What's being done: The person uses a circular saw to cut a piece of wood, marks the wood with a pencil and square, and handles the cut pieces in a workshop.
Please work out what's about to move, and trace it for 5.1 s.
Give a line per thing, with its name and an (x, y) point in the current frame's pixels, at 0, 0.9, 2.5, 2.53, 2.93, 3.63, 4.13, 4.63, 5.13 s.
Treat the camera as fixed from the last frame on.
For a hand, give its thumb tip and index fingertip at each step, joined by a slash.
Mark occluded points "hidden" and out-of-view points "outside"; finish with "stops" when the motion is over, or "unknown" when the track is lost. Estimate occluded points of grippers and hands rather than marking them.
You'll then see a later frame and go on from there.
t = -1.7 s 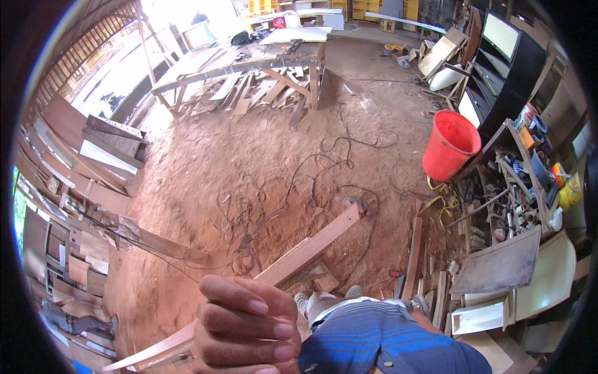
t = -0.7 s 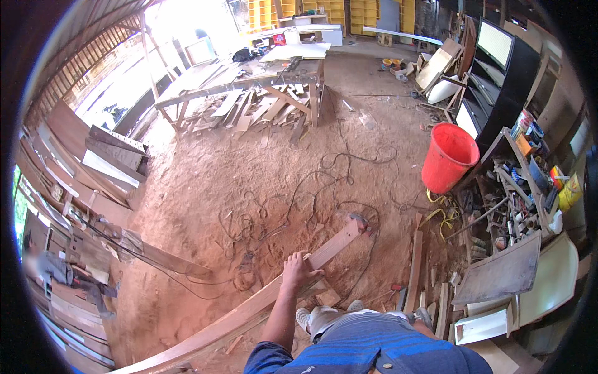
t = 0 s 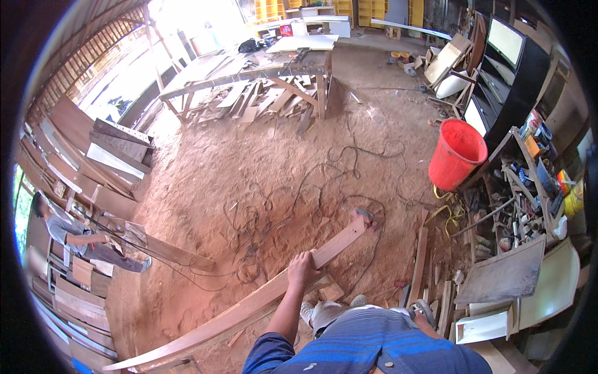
circular saw with red handle: (422, 311) (401, 285) (341, 264) (341, 263) (338, 264) (334, 257) stops
short wooden plank: (320, 256) (336, 249) (350, 216) (350, 216) (346, 211) (342, 204) stops
left hand: (324, 266)/(312, 255) (318, 266)/(309, 250) (273, 277)/(271, 266) (273, 277)/(270, 266) (266, 277)/(265, 263) (262, 273)/(260, 261) stops
right hand: (406, 316)/(410, 311) (394, 288)/(399, 287) (304, 264)/(318, 256) (303, 263)/(318, 255) (300, 263)/(317, 255) (298, 257)/(312, 251) stops

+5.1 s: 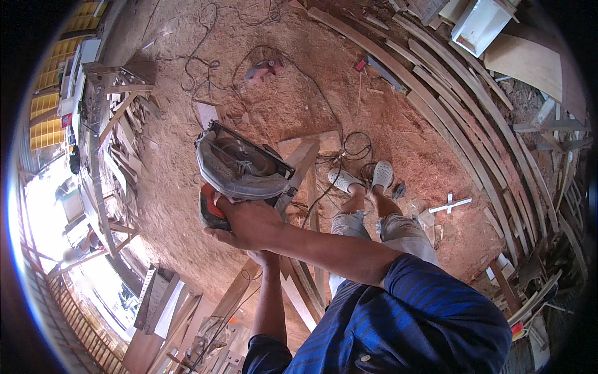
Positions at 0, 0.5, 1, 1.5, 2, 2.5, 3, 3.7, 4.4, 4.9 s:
circular saw with red handle: (240, 170) (240, 169) (239, 167) (238, 165) (238, 161) (233, 163) (230, 163) (228, 161) (225, 159) (223, 157)
left hand: (269, 233)/(256, 230) (266, 231)/(253, 229) (270, 231)/(254, 228) (270, 232)/(251, 227) (270, 231)/(253, 227) (265, 230)/(252, 226) (265, 229)/(250, 225) (265, 229)/(246, 223) stops
right hand: (211, 232)/(222, 201) (209, 230)/(221, 201) (208, 228)/(220, 199) (206, 227)/(216, 198) (204, 225)/(215, 194) (201, 224)/(216, 199) (199, 221)/(213, 196) unknown

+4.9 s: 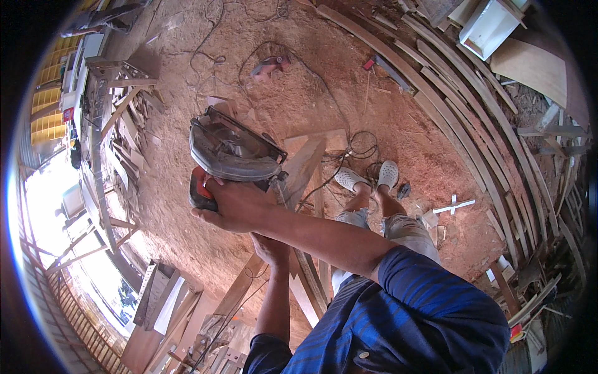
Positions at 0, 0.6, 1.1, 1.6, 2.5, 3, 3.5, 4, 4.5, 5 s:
circular saw with red handle: (233, 153) (230, 153) (229, 151) (226, 150) (222, 146) (214, 143) (219, 137) (225, 142) (234, 146) (244, 152)
short wooden plank: (219, 104) (269, 194) (270, 193) (268, 192) (266, 188) (264, 189) (267, 221) (266, 221) (267, 225) (268, 227)
left hand: (279, 226)/(251, 221) (274, 223)/(258, 222) (275, 223)/(260, 223) (274, 224)/(260, 224) (271, 225)/(263, 227) (281, 225)/(266, 232) (284, 223)/(269, 231) (283, 220)/(269, 231) (283, 219)/(268, 230) (280, 219)/(262, 221)
right hand: (199, 214)/(212, 188) (194, 211)/(212, 189) (193, 210)/(211, 190) (191, 208)/(208, 188) (185, 203)/(202, 181) (177, 196)/(195, 176) (179, 194)/(194, 167) (185, 199)/(201, 170) (195, 206)/(210, 172) (205, 210)/(222, 186)

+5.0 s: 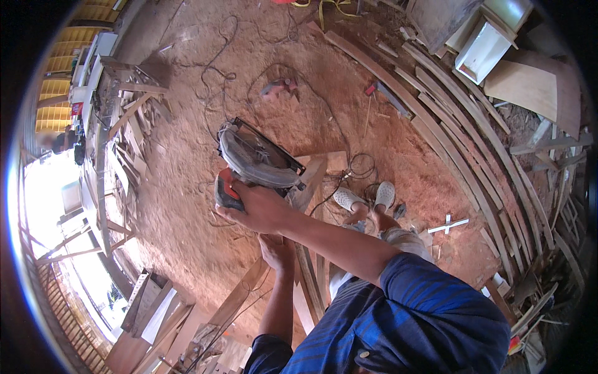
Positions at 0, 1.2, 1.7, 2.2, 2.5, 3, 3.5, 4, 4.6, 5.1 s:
circular saw with red handle: (256, 164) (400, 123) (324, 64) (322, 66) (333, 80) (320, 88) stops
short wooden plank: (272, 237) (268, 180) (278, 202) (286, 225) (279, 219) (304, 210) (288, 174) (287, 50) (287, 72) (311, 78)
long wooden plank: hidden hidden (281, 301) (281, 301) (281, 301) (281, 301) (281, 301) (283, 267) (299, 300) (302, 294)
left hand: (284, 231)/(266, 232) (285, 199)/(252, 197) (288, 208)/(264, 202) (296, 224)/(270, 225) (286, 220)/(270, 217) (298, 197)/(270, 192) (271, 156)/(258, 158) (287, 139)/(262, 126) (285, 143)/(269, 147) (299, 182)/(278, 183)
right hand: (221, 211)/(236, 192) (418, 148)/(426, 136) (332, 79)/(333, 74) (330, 81)/(329, 82) (349, 102)/(350, 101) (331, 157)/(328, 156) (288, 102)/(290, 105) outside/(244, 18) (251, 99)/(265, 96) (265, 109)/(275, 111)

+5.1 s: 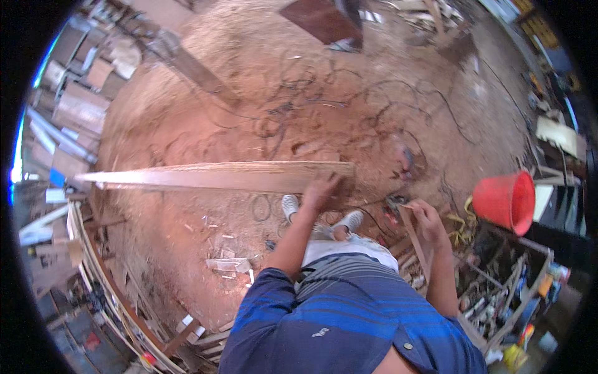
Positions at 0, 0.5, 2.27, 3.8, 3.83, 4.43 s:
short wooden plank: (420, 251) (384, 206) (339, 185) stops
long wooden plank: (224, 177) (203, 177) (185, 173) stops
left hand: (339, 195)/(343, 176) (273, 189)/(271, 170) (273, 190)/(271, 169) (267, 192)/(271, 170) (266, 192)/(271, 169) (273, 184)/(271, 168)
right hand: (413, 205)/(407, 208) (313, 189)/(329, 180) (309, 196)/(306, 173) (290, 193)/(283, 172) stops

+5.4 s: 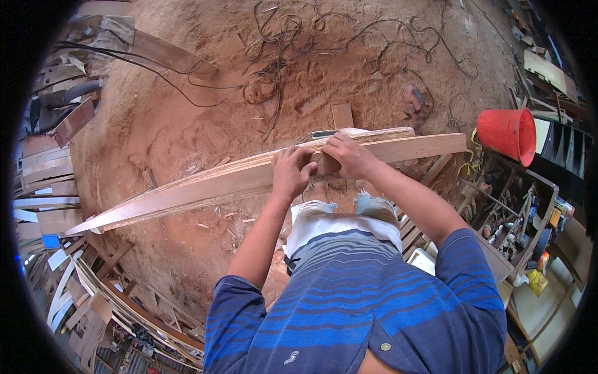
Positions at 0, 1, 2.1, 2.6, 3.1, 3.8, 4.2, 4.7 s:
short wooden plank: (392, 151) (398, 149) (389, 152) (389, 155) (391, 156) (444, 167) (463, 166) (488, 165)
long wooden plank: (201, 190) (201, 189) (199, 190) (207, 185) (205, 187) (235, 183) (258, 168) (257, 165)
left hand: (313, 166)/(309, 153) (311, 178)/(310, 151) (316, 176)/(308, 149) (311, 167)/(307, 148) (309, 182)/(307, 149) (348, 163)/(354, 139) (401, 141)/(405, 120) (391, 143)/(395, 114)
right hand: (336, 169)/(324, 150) (333, 169)/(325, 153) (368, 169)/(355, 144) (374, 173)/(357, 148) (386, 174)/(373, 149) (435, 179)/(451, 152) (453, 182)/(470, 158) (489, 183)/(481, 152)

